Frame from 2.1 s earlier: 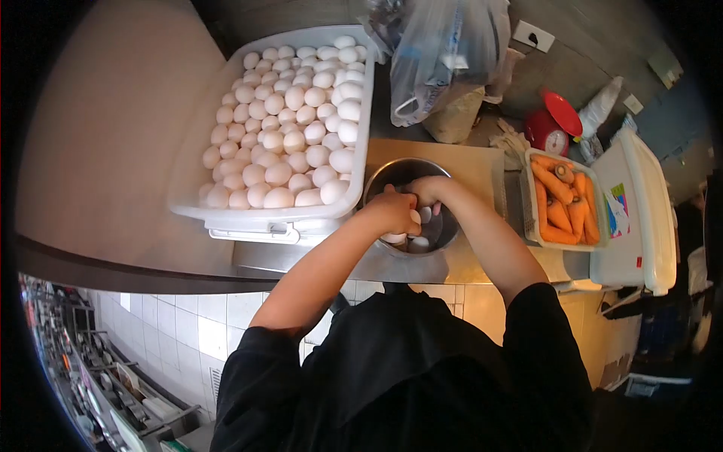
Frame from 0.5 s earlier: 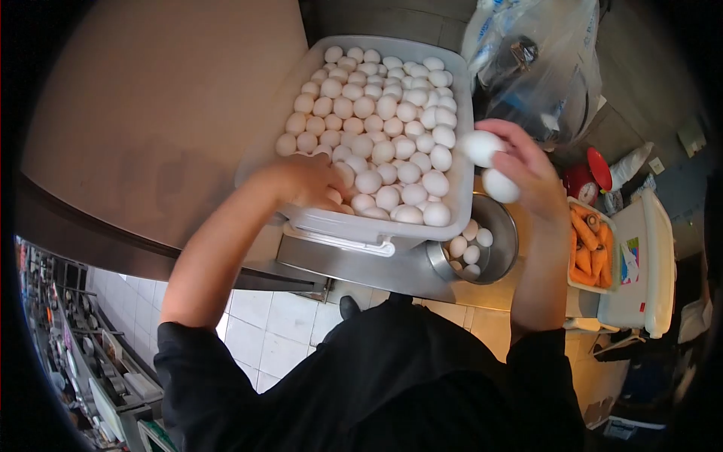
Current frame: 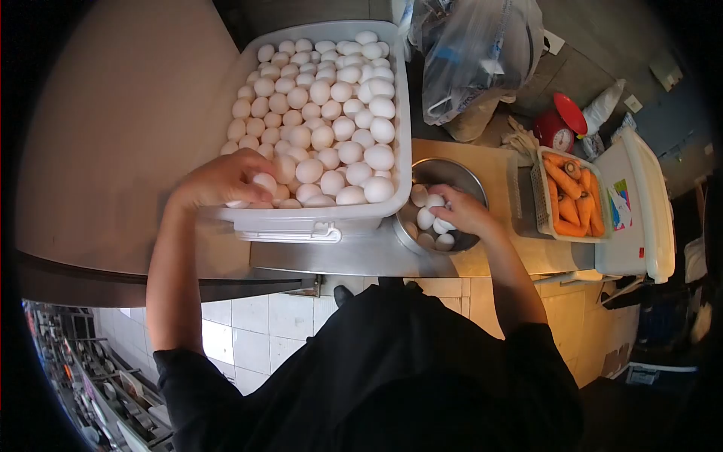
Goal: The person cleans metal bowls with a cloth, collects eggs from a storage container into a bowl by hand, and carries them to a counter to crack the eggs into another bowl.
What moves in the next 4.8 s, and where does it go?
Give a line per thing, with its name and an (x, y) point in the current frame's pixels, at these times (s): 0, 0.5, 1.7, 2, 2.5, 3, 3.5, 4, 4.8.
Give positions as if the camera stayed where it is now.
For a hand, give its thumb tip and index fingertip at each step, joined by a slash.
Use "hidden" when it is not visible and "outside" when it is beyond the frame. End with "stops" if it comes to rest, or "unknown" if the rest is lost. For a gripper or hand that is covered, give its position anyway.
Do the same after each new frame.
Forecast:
handful of white eggs: (259, 188) (474, 236) hidden hidden hidden hidden hidden hidden hidden
handful of white eggs: hidden hidden (294, 139) (316, 83) (453, 192) hidden hidden hidden hidden
handful of white eggs: hidden hidden hidden (308, 172) (308, 149) (412, 161) (450, 216) hidden hidden
handful of white eggs: hidden hidden hidden hidden hidden hidden hidden (343, 81) (382, 88)
left hand: (266, 201)/(270, 181) (473, 264)/(481, 227) (289, 182)/(283, 162) (304, 195)/(307, 162) (318, 171)/(314, 137) (431, 202)/(432, 145) (455, 234)/(448, 210) (397, 225)/(384, 200) (331, 102)/(314, 84)
right hand: (434, 211)/(431, 192) (441, 194)/(441, 174) (309, 151)/(289, 137) (316, 94)/(308, 67) (450, 192)/(447, 169) (436, 182)/(431, 166) (486, 156)/(479, 153) (348, 92)/(340, 76) (377, 107)/(383, 78)

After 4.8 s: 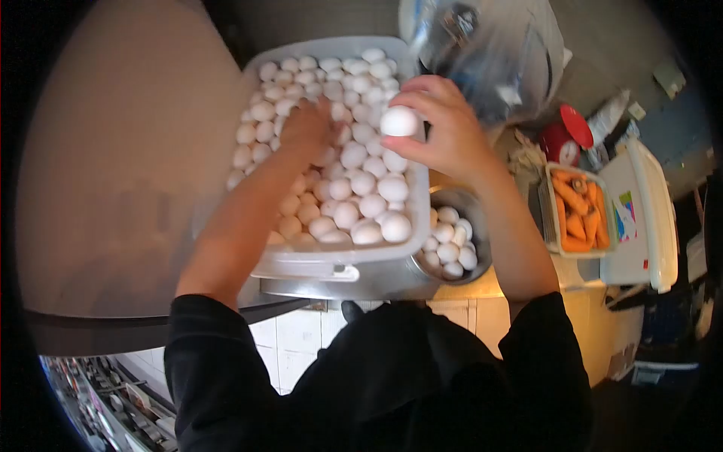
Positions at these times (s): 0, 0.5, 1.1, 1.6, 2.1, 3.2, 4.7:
handful of white eggs: (400, 122) (442, 232) hidden hidden hidden hidden hidden
handful of white eggs: hidden (346, 78) (468, 254) hidden hidden hidden hidden
handful of white eggs: hidden hidden hidden hidden (275, 82) (281, 66) (457, 247)
handful of white eggs: hidden hidden hidden hidden (372, 101) (368, 106) (445, 212)
left hand: (341, 128)/(321, 108) (363, 91)/(334, 78) (471, 271)/(460, 247) (472, 299)/(466, 258) (293, 115)/(281, 89) (294, 81)/(276, 66) (459, 273)/(460, 243)
right hand: (395, 143)/(400, 111) (439, 245)/(442, 219) (477, 217)/(469, 186) (423, 130)/(408, 111) (384, 122)/(385, 99) (376, 99)/(377, 90) (451, 215)/(445, 196)

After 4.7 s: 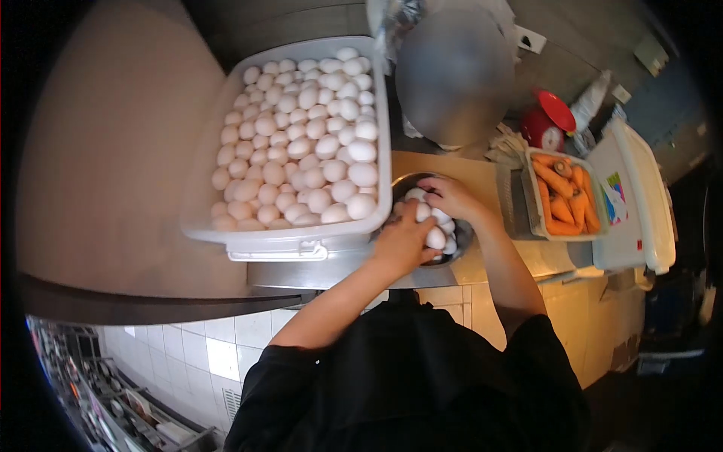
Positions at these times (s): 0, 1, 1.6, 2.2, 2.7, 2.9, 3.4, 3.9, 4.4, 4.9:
handful of white eggs: hidden (351, 145) (340, 145) (418, 148) (440, 209) hidden hidden hidden hidden hidden
handful of white eggs: hidden hidden hidden (334, 171) (314, 143) (338, 154) (430, 208) (422, 220) hidden hidden
handful of white eggs: hidden hidden hidden hidden hidden hidden hidden hidden (357, 201) (350, 186)
left hand: (435, 256)/(434, 225) (253, 192)/(255, 177) (331, 185)/(333, 163) (326, 188)/(337, 156) (324, 145)/(323, 117) (349, 154)/(352, 117) (437, 227)/(432, 196) (429, 238)/(423, 210) (308, 194)/(303, 188) (333, 218)/(331, 202)
right hand: (426, 199)/(419, 182) (371, 160)/(352, 142) (351, 160)/(338, 134) (402, 156)/(405, 120) (435, 210)/(428, 182) (439, 199)/(433, 175) (467, 173)/(464, 162) (360, 179)/(346, 168) (370, 213)/(350, 205) (359, 203)/(347, 187)

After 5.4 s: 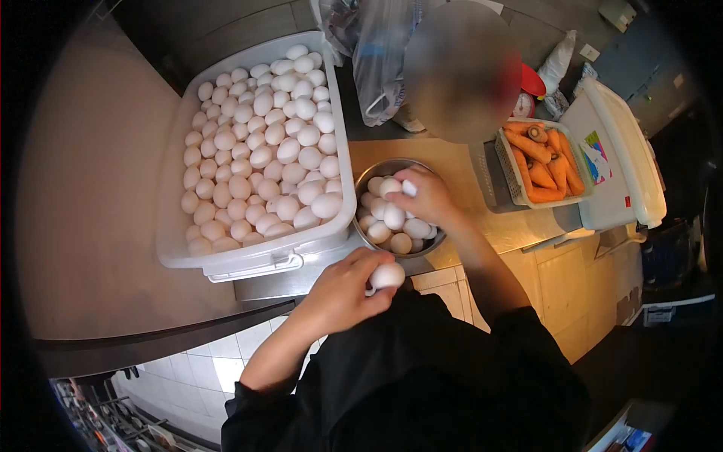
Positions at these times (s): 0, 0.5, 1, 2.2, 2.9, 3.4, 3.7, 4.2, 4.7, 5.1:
round steel bowl: (401, 209) (401, 209) (402, 208) (349, 338) (196, 383) (167, 446) outside outside outside outside
handful of white eggs: (401, 189) (421, 196) (427, 195) hidden hidden hidden hidden hidden hidden hidden
handful of white eggs: (386, 277) (379, 212) (387, 205) hidden hidden hidden hidden hidden hidden hidden
left hand: (389, 296)/(390, 263) (386, 231)/(382, 209) (389, 224)/(389, 210) (325, 383)/(314, 367) (201, 416)/(199, 413) outside outside outside outside unknown
right hand: (393, 197)/(394, 177) (417, 198)/(417, 185) (448, 186)/(448, 179) (389, 335)/(401, 334) (199, 365)/(204, 362) (155, 427)/(156, 422) (149, 443)/(149, 439) outside outside outside

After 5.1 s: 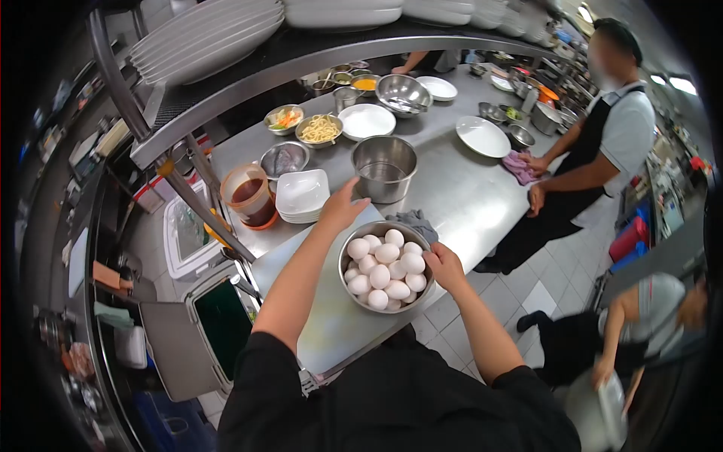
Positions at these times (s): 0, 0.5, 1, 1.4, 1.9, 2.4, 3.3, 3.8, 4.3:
round steel bowl: (387, 267) (385, 260) (378, 255) (375, 254) (371, 255) (364, 254) stops
straight-sided steel pot: (384, 168) (374, 145) (278, 273) (279, 262) stops
white egg: hidden hidden hidden hidden hidden (345, 237) (335, 236) (221, 268) (201, 232)
white egg: (412, 262) (412, 262) (412, 262) (412, 262) (412, 262) (412, 262) (392, 235) (265, 236) (226, 209)
left hand: (367, 201)/(353, 182) (372, 174)/(358, 165) (291, 314)/(275, 314) (258, 314)/(237, 299) (253, 284)/(247, 280) (218, 273)/(210, 266) (338, 248)/(341, 227) (207, 261)/(218, 264) (189, 222)/(205, 232)
right hand: (425, 255)/(430, 260) (421, 238)/(421, 240) (411, 231)/(409, 232) (411, 235)/(408, 234) (409, 237)/(406, 238) (411, 229)/(414, 227) (396, 240)/(391, 220) (259, 235)/(255, 227) (215, 208)/(218, 203)

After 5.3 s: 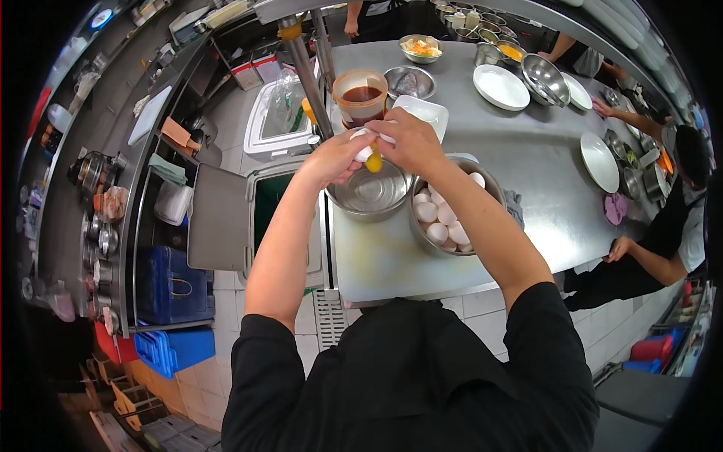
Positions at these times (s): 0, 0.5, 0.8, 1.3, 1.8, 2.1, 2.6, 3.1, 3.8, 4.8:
white egg: (363, 146) (307, 156) (282, 231) hidden hidden hidden hidden hidden hidden hidden
white egg: (387, 136) (390, 147) (375, 154) (363, 158) (335, 156) (276, 205) hidden hidden hidden hidden
white egg: hidden hidden hidden hidden hidden hidden hidden (419, 180) (304, 114) (329, 152)
white egg: hidden hidden hidden hidden hidden (461, 192) (462, 193) (466, 160) (325, 100) (381, 145)
left hand: (373, 133)/(372, 147) (317, 153)/(317, 154) (273, 177)/(259, 175) (357, 170)/(356, 147) (330, 163)/(333, 145) (252, 196)/(245, 177) (451, 224)/(455, 210) (406, 184)/(414, 162) (295, 102)/(310, 116) (336, 145)/(337, 152)
right hand: (379, 143)/(371, 126) (372, 143)/(378, 141) (364, 138)/(363, 153) (357, 143)/(364, 155) (326, 153)/(338, 135) (313, 182)/(316, 150) (465, 203)/(464, 185) (467, 157)/(459, 152) (328, 98)/(328, 96) (372, 142)/(376, 140)

